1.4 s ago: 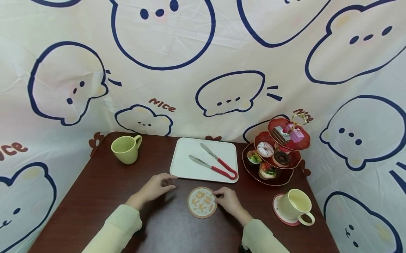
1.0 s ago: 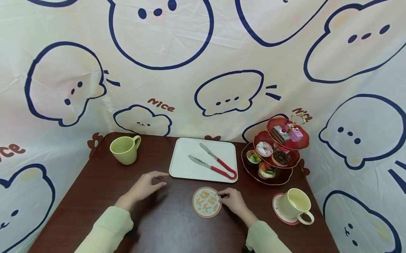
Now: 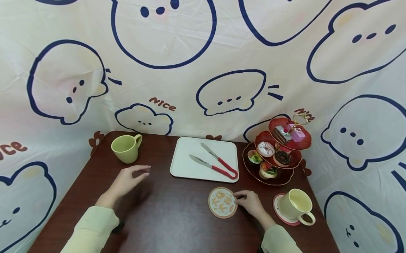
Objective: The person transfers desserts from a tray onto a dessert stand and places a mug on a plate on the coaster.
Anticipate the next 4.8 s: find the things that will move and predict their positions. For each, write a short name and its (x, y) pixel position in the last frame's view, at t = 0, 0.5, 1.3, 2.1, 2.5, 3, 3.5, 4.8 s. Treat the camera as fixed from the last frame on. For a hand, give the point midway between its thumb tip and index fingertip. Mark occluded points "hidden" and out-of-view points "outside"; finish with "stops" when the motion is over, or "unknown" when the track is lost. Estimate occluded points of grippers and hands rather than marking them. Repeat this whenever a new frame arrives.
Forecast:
round patterned coaster: (223, 202) (230, 203) (236, 204) (241, 203) (244, 204) stops
left hand: (145, 171) (132, 165) (112, 159) (109, 154) (112, 153) (118, 150) stops
right hand: (230, 199) (237, 199) (243, 200) (249, 199) (251, 198) stops

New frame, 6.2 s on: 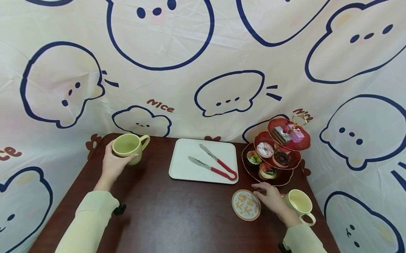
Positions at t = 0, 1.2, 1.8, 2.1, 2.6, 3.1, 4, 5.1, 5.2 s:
green mug: (128, 148) (148, 152) (162, 158) (168, 161) (180, 168) (192, 174) (204, 183) (210, 182) (210, 182)
left hand: (122, 147) (143, 151) (156, 159) (163, 161) (175, 168) (188, 175) (200, 184) (205, 181) (205, 181)
right hand: (249, 189) (240, 183) (237, 181) (235, 181) (231, 181) (226, 182) (217, 190) (222, 188) (222, 187)

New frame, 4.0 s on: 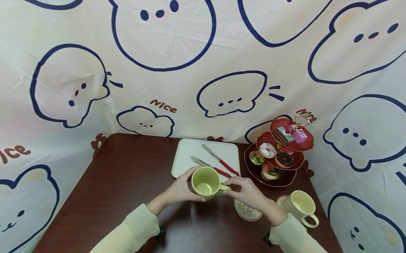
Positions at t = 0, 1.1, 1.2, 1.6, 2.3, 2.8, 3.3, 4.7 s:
green mug: (206, 183) (212, 182) (212, 182) (215, 182) (222, 184) (228, 185) (234, 186) (250, 191)
left hand: (202, 183) (206, 180) (207, 180) (207, 179) (195, 176) (187, 171) (182, 169) (171, 166)
right hand: (218, 190) (224, 187) (224, 187) (227, 187) (234, 188) (240, 189) (246, 191) (262, 197)

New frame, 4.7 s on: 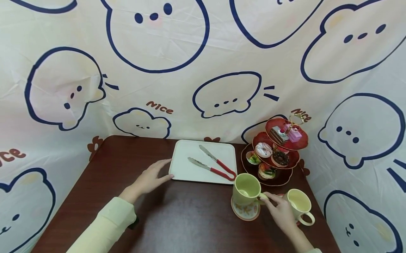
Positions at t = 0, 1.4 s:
left hand: (168, 167) (161, 163)

